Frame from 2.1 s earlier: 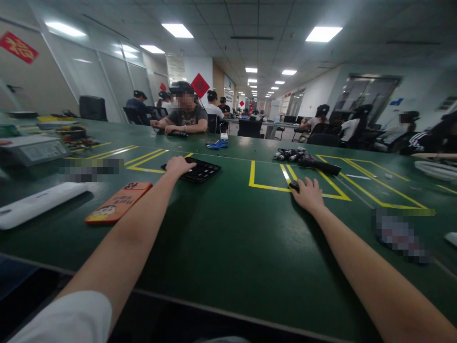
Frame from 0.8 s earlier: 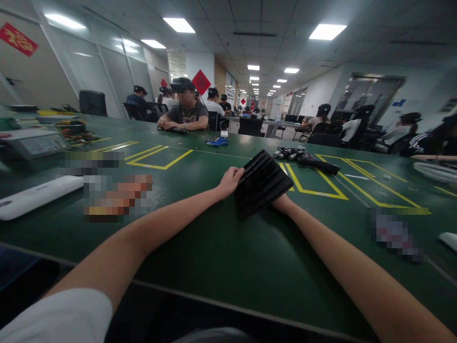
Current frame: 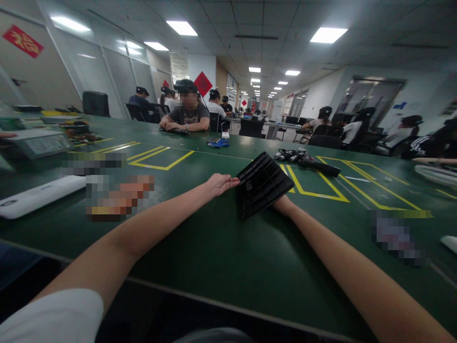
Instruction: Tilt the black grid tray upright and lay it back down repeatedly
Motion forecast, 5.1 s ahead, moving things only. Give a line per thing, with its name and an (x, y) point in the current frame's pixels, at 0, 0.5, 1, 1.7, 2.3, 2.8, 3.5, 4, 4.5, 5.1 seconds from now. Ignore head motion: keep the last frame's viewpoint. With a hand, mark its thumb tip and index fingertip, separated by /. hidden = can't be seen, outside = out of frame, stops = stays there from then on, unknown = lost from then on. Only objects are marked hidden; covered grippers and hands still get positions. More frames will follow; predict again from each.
black grid tray: (264, 185) (264, 186) (264, 185) (264, 185) (264, 185) (265, 185) (265, 185) (258, 177) (190, 168) (188, 168)
left hand: (230, 178)/(233, 174) (246, 183)/(246, 183) (250, 182)/(248, 183) (251, 181)/(245, 189) (249, 184)/(248, 185) (248, 184)/(248, 185) (242, 180)/(242, 180) (245, 183)/(240, 176) (194, 164)/(187, 167) (238, 183)/(241, 179)
right hand: (257, 190)/(255, 174) (258, 189)/(253, 177) (258, 191)/(253, 183) (259, 191)/(254, 184) (258, 190)/(254, 179) (258, 190)/(253, 177) (257, 190)/(252, 178) (260, 191)/(258, 179) (296, 188)/(296, 180) (247, 196)/(246, 190)

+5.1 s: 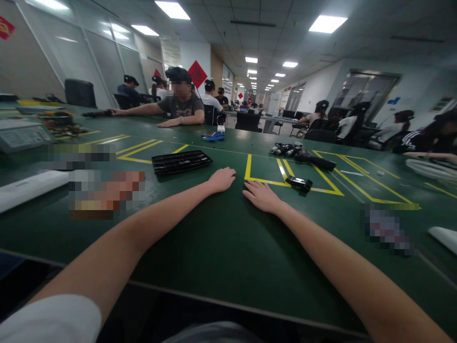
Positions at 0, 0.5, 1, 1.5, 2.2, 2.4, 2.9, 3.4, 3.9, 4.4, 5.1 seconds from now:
black grid tray: (181, 162) (181, 162) (181, 162) (182, 162) (182, 162) (185, 163) (244, 164) (255, 180) stops
small black plastic part: (299, 184) (294, 181) (294, 181) (293, 181) (293, 182) (293, 182) (261, 179) hidden hidden hidden hidden
left hand: (233, 178)/(237, 173) (261, 214)/(262, 207) (229, 180)/(231, 179) (191, 157)/(190, 158) (193, 163)/(181, 162) (190, 165)/(182, 164) (233, 169)/(230, 169) (245, 185)/(243, 179) (243, 182)/(240, 177) (234, 176)/(230, 179) (241, 180)/(237, 182)
right hand: (242, 191)/(242, 185) (294, 184)/(298, 179) (293, 184)/(297, 181) (293, 184)/(296, 180) (293, 184)/(297, 180) (293, 184)/(297, 180) (255, 182)/(256, 175) (252, 190)/(249, 179) (248, 191)/(244, 178) (248, 189)/(242, 175) (249, 190)/(242, 180)

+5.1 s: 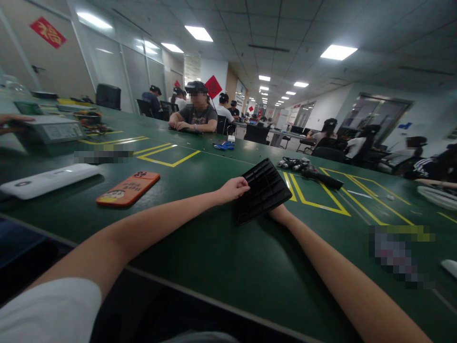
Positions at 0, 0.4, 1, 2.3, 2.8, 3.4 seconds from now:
black grid tray: (262, 191) (263, 190) (263, 190) (263, 190) (205, 159) (196, 166)
small black plastic part: hidden hidden hidden hidden (304, 191) (308, 200)
left hand: (250, 188)/(246, 190) (249, 187)/(246, 191) (249, 187)/(245, 192) (252, 196)/(250, 188) (209, 162)/(199, 165) (231, 182)/(239, 179)
right hand: (256, 199)/(250, 188) (257, 199)/(252, 187) (257, 199)/(251, 188) (255, 197)/(250, 185) (299, 193)/(304, 189) (254, 197)/(256, 188)

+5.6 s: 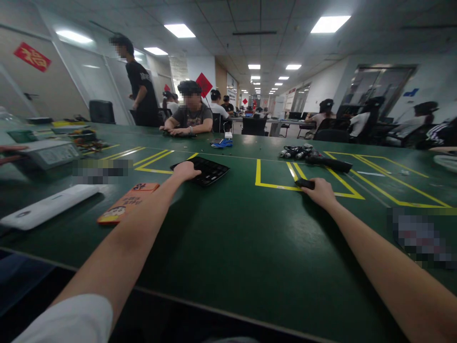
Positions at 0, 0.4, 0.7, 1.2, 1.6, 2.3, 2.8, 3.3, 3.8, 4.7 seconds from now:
black grid tray: (203, 171) (260, 177) (267, 186) (264, 186) (264, 186) (265, 186) (265, 185) (266, 186) (265, 187) (215, 164)
small black plastic part: (306, 184) (275, 187) hidden hidden hidden hidden hidden hidden hidden (297, 179)
left hand: (201, 173)/(194, 171) (248, 182)/(245, 179) (255, 191)/(252, 185) (233, 180)/(234, 177) (244, 181)/(242, 184) (246, 188)/(250, 189) (252, 185)/(248, 190) (252, 183)/(247, 190) (245, 181)/(245, 182) (214, 168)/(204, 168)
right hand: (301, 187)/(306, 182) (265, 192)/(265, 181) (263, 197)/(259, 186) (260, 195)/(255, 184) (261, 196)/(255, 188) (262, 197)/(255, 191) (261, 196)/(254, 189) (262, 196)/(255, 187) (260, 196)/(253, 187) (293, 184)/(291, 174)

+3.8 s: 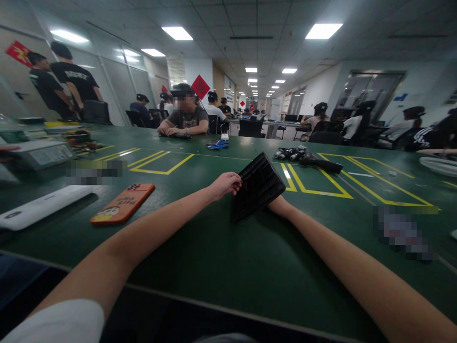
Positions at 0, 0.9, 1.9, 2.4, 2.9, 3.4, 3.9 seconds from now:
black grid tray: (258, 187) (210, 165) (180, 173) (180, 173) (180, 173) (180, 173) hidden
small black plastic part: hidden (288, 180) (298, 187) stops
left hand: (239, 182)/(239, 182) (210, 169)/(200, 169) (230, 186)/(236, 181) (271, 241)/(277, 224) (229, 185)/(227, 184) (195, 158)/(195, 159) unknown
right hand: (253, 196)/(247, 187) (286, 184)/(284, 175) (242, 204)/(242, 193) (291, 183)/(296, 174) (294, 187)/(298, 182) stops

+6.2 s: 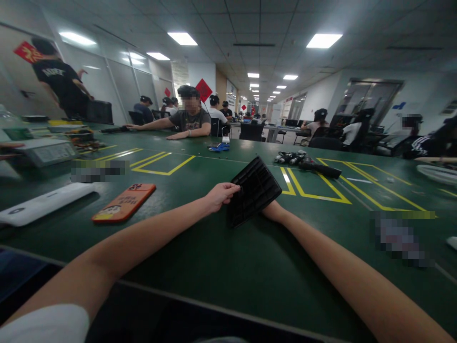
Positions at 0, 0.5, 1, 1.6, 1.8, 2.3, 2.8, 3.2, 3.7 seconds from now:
black grid tray: (254, 191) (255, 191) (255, 190) (255, 189) (255, 190) (255, 189) (228, 174) (190, 175) (189, 173)
small black plastic part: hidden hidden hidden hidden hidden hidden (270, 185) (296, 189) (304, 193)
left hand: (244, 188)/(239, 191) (244, 187)/(239, 191) (240, 184)/(238, 191) (240, 189)/(238, 192) (236, 188)/(236, 188) (244, 196)/(243, 189) (221, 178)/(215, 177) (190, 170)/(184, 173) (222, 187)/(231, 186)
right hand: (250, 200)/(243, 187) (250, 200)/(242, 190) (250, 199)/(243, 192) (249, 199)/(242, 192) (249, 200)/(241, 191) (249, 200)/(240, 193) (270, 191)/(267, 182) (291, 188)/(295, 184) (244, 204)/(242, 195)

